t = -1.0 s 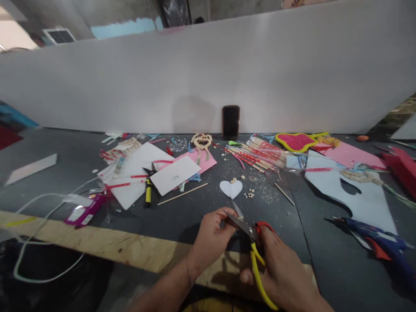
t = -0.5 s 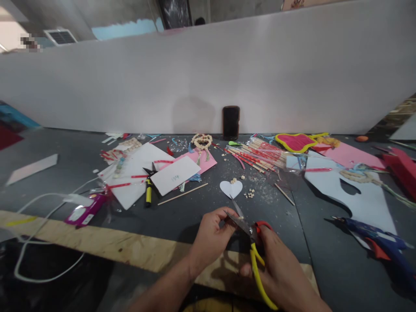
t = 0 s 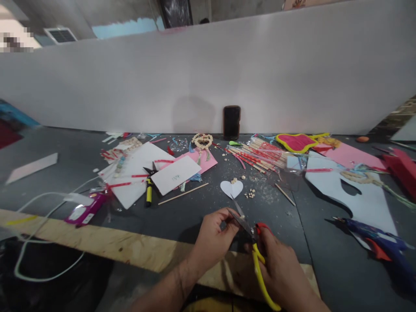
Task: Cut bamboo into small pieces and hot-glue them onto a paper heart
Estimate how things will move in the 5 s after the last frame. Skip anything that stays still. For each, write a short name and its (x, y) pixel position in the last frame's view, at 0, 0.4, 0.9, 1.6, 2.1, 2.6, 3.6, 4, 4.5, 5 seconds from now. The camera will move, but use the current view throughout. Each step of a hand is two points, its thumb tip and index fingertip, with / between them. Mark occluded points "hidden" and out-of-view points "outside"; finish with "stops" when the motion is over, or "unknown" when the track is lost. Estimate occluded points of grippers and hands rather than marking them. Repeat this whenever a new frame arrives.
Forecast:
right hand: (254, 245)/(254, 234) (246, 258)/(256, 236) (249, 249)/(252, 236) (247, 261)/(254, 235) (250, 247)/(251, 233) (249, 245)/(255, 227) (249, 248)/(250, 224) (248, 242)/(248, 224) (244, 248)/(245, 225) (248, 244)/(246, 227)

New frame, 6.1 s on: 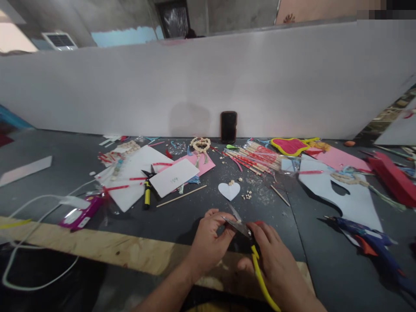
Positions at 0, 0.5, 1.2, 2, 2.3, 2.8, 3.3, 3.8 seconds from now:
scissors with red and yellow handles: (252, 239) (251, 237) (252, 237) (253, 237) (259, 239) (289, 232) (277, 224) (273, 223)
short bamboo stick: (238, 222) (236, 219) hidden hidden hidden (230, 220) (239, 232) (239, 231)
left hand: (234, 224)/(240, 229) (232, 224)/(236, 226) (232, 224)/(240, 226) (237, 220)/(241, 225) (243, 226)/(244, 232) (230, 222)/(229, 224) (239, 232)/(240, 234) (240, 231)/(242, 230)
right hand: (246, 251)/(245, 225) (245, 239)/(243, 228) (242, 251)/(245, 222) (246, 244)/(244, 220) (255, 253)/(249, 219) (286, 238)/(284, 214) (272, 225)/(268, 225) (242, 234)/(239, 238)

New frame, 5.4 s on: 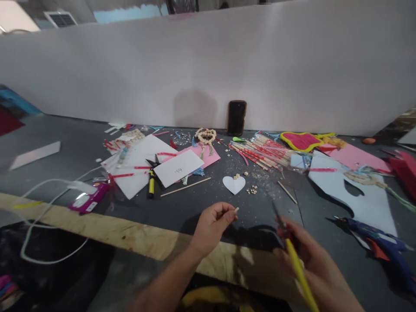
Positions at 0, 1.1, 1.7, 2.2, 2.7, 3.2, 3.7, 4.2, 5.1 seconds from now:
scissors with red and yellow handles: (287, 236) (257, 237) (257, 237) (257, 237) (258, 238) (266, 246) hidden hidden (289, 173)
short bamboo stick: (236, 211) (243, 218) (243, 216) (244, 220) (243, 218) hidden hidden (235, 203) (195, 190)
left hand: (236, 211)/(236, 214) (238, 217)/(243, 219) (237, 218)/(243, 220) (239, 220)/(245, 223) (242, 221)/(244, 223) (239, 207)/(242, 201) (253, 244)/(244, 239) (234, 203)/(234, 205) (175, 215)/(181, 208)
right hand: (279, 246)/(276, 220) (253, 242)/(251, 221) (252, 242)/(250, 222) (250, 246)/(250, 222) (254, 241)/(251, 225) (267, 249)/(256, 230) unknown

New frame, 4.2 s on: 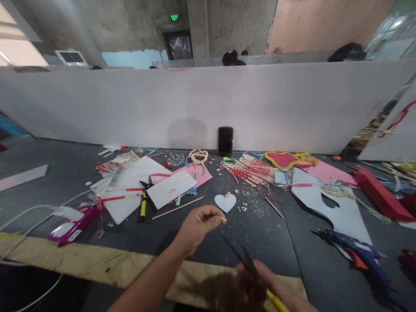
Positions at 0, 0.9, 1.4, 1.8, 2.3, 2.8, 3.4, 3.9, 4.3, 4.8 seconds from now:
blue hot glue gun: (355, 249) (355, 249) (355, 249) (355, 249) (355, 249) (365, 260) (332, 242) (284, 236) (281, 250) (329, 254)
short bamboo stick: (224, 220) (186, 210) stops
left hand: (222, 219)/(222, 222) (166, 238)/(172, 230) (152, 261)/(159, 249) unknown

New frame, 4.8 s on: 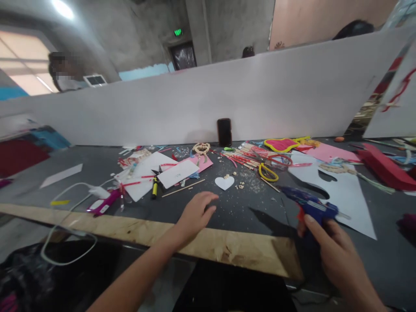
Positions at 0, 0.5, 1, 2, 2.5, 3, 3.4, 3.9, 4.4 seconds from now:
blue hot glue gun: (312, 208) (307, 215) (304, 215) (297, 212) (295, 211) (294, 211) (293, 210) (296, 210) (283, 202)
left hand: (213, 206)/(219, 199) (228, 176)/(227, 172) (226, 176)/(225, 175) (218, 183)/(219, 181) (221, 179)/(223, 180) (222, 178)/(223, 180) (222, 179)/(224, 181) (220, 184)/(223, 182) (221, 204)/(223, 196)
right hand: (304, 216)/(301, 223) (298, 225)/(297, 219) (294, 227)/(294, 225) (292, 224)/(292, 219) (291, 223)/(294, 225) (292, 225)/(295, 226) (291, 225)/(294, 225) (293, 221)/(296, 223) (288, 208)/(288, 210)

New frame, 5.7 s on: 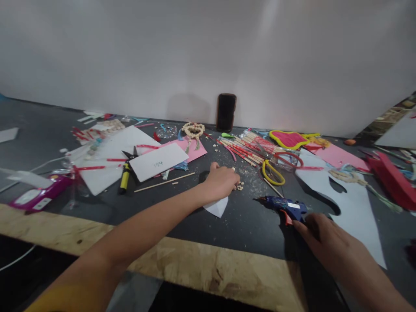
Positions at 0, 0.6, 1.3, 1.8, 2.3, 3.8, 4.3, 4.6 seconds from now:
blue hot glue gun: (289, 209) (300, 212) (317, 234) (313, 237) (310, 235) (350, 239) (354, 240) (323, 248)
left hand: (234, 184)/(234, 187) (234, 181)/(234, 184) (276, 222)/(273, 218) (270, 236)/(267, 229) (260, 225)/(266, 229) (283, 215)/(282, 216) (234, 194)/(240, 197) (247, 195)/(246, 198)
right hand: (295, 222)/(306, 224) (302, 222)/(304, 223) (319, 253)/(316, 243) (317, 257)/(314, 245) (314, 256)/(313, 244) (354, 257)/(339, 249) (351, 256)/(340, 249) (320, 259)/(307, 246)

